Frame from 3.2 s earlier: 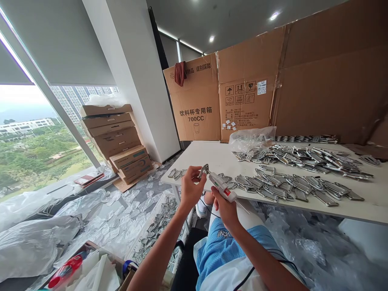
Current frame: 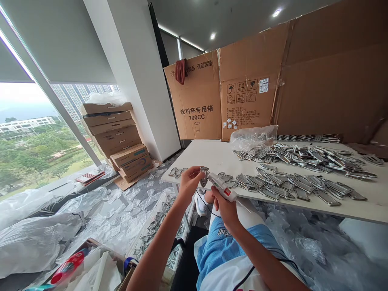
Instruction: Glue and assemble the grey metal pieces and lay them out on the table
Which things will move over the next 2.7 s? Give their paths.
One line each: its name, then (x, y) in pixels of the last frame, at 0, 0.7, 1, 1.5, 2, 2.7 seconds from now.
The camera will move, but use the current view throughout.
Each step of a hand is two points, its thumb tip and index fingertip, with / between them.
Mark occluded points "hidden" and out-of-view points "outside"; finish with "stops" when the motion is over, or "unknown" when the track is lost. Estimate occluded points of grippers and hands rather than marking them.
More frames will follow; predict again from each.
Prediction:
right hand: (212, 185)/(216, 201) (212, 185)/(215, 200) (212, 185)/(216, 198) stops

